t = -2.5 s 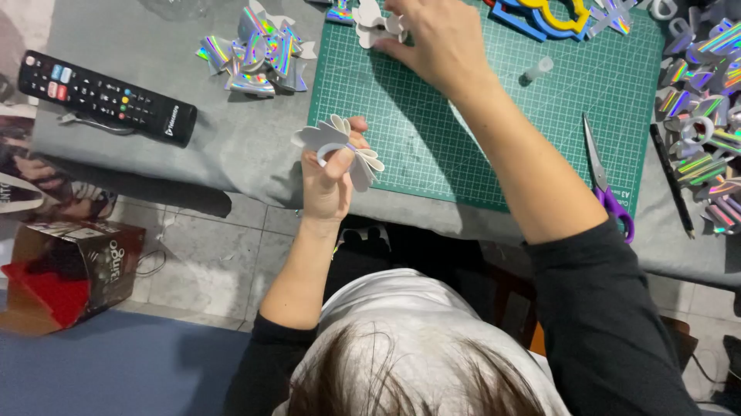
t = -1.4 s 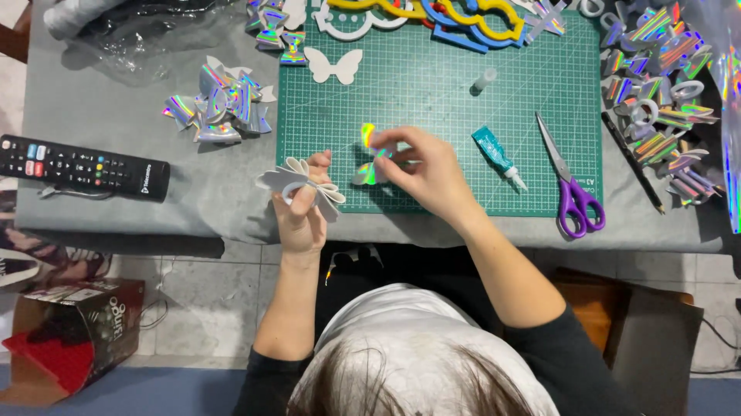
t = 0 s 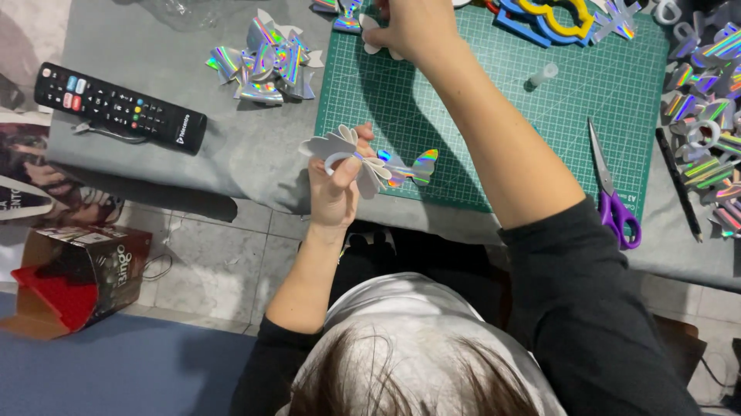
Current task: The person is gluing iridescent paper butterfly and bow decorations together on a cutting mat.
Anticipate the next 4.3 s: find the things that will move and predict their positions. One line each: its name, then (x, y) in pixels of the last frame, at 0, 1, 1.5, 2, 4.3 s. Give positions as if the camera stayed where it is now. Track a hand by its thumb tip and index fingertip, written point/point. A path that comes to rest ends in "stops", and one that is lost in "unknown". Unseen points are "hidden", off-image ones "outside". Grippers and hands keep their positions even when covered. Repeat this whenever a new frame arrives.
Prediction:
iridescent butterfly cutout: (381, 38) (374, 46) (379, 54) (463, 111) (472, 177)
small iridescent bow: (348, 15) (348, 15) (348, 15) (348, 15) (364, 55)
left hand: (357, 164)/(361, 154) (356, 161)/(359, 147) (357, 160)/(360, 145) (370, 168)/(370, 152) (373, 167)/(376, 157)
right hand: (371, 37)/(385, 11) (374, 51)/(391, 38) (372, 59)/(380, 43) (475, 132)/(474, 108) (374, 66)/(369, 36)

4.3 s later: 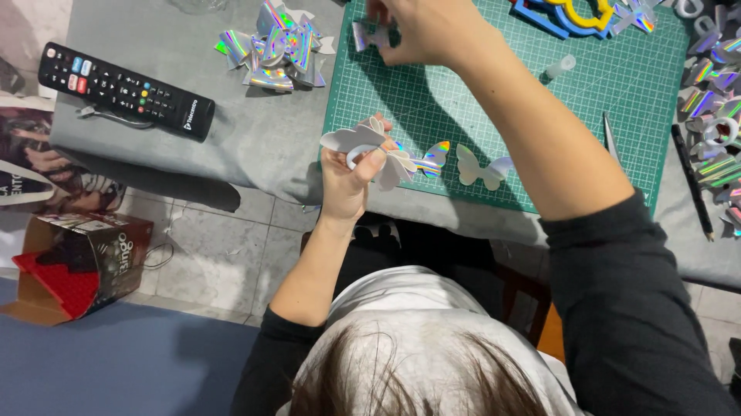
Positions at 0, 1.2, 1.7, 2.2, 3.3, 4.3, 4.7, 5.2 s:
large layered iridescent bow with ring: (370, 149) (373, 148) (376, 147) (373, 145) (370, 145) (451, 196) stops
small iridescent bow: (373, 37) (427, 119) stops
small iridescent bow: hidden hidden hidden hidden (488, 131) (501, 137) stops
left hand: (382, 155)/(385, 144) (383, 155)/(386, 140) (387, 154)/(389, 137) (382, 152)/(383, 125) (380, 152)/(379, 135) (460, 200)/(463, 186) (463, 201)/(469, 195) (465, 202)/(470, 196)

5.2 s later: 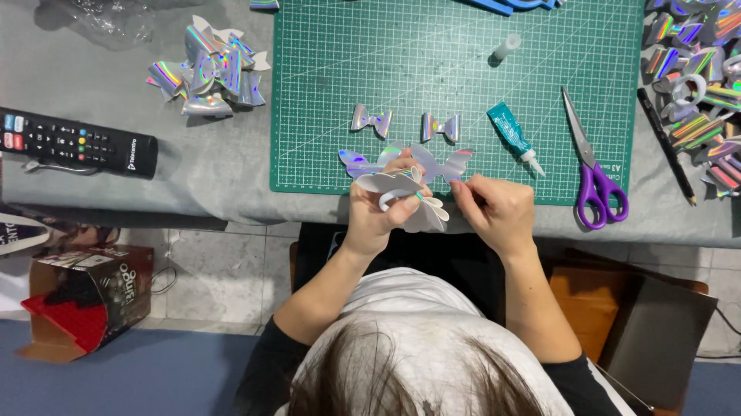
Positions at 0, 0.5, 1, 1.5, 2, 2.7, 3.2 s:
large layered iridescent bow with ring: (405, 196) (405, 197) (405, 197) (406, 197) (406, 197) (408, 204) (403, 213)
left hand: (416, 200)/(422, 193) (415, 201)/(423, 194) (414, 201)/(421, 194) (415, 201)/(421, 192) (416, 202)/(422, 193) (418, 210)/(425, 201) (412, 217)/(419, 210)
right hand: (453, 182)/(469, 199) (452, 181)/(468, 199) (451, 182)/(467, 198) (451, 183)/(465, 198) (452, 183)/(466, 199) (566, 30)/(588, 5) unknown

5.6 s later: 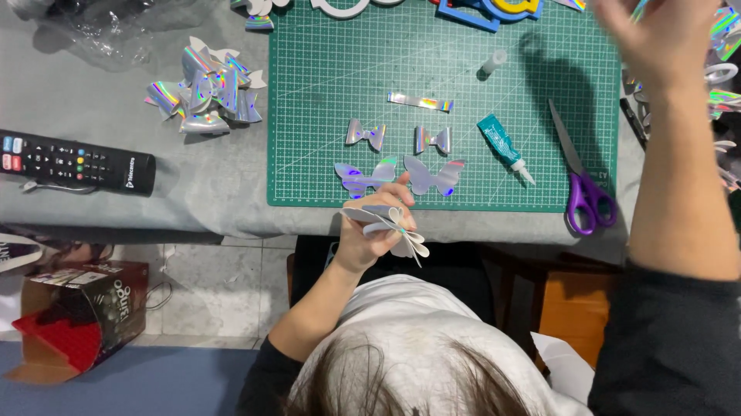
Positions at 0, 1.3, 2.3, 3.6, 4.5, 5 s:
large layered iridescent bow with ring: (391, 229) (393, 220) (391, 219) (393, 211) (425, 216) (433, 221)
left hand: (405, 230)/(406, 229) (400, 229)/(407, 219) (398, 224)/(405, 215) (401, 216)/(407, 207) (426, 228)/(429, 200) (427, 234)/(427, 202)
right hand: outside (499, 164)/(504, 170) (488, 167)/(496, 172) (483, 205)/(486, 188) (439, 225)/(466, 214) (448, 225)/(472, 213)

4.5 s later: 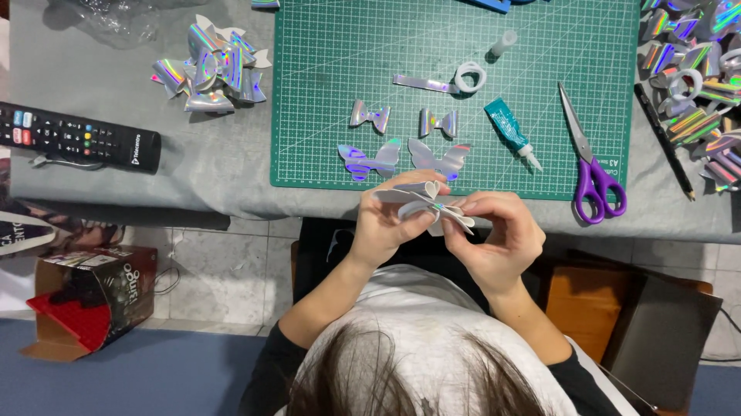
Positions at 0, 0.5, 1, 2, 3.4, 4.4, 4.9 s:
large layered iridescent bow with ring: (431, 206) (439, 210) (441, 219) (445, 224) (439, 190) stops
left hand: (431, 218)/(435, 190) (432, 224)/(433, 190) (431, 226)/(430, 202) (434, 238)/(440, 207) (427, 201)/(430, 176) stops
right hand: (445, 215)/(473, 204) (454, 216)/(479, 203) (443, 225)/(477, 201) (445, 223)/(487, 206) (438, 191)/(471, 170) (436, 195)/(470, 177) (437, 195)/(471, 178)

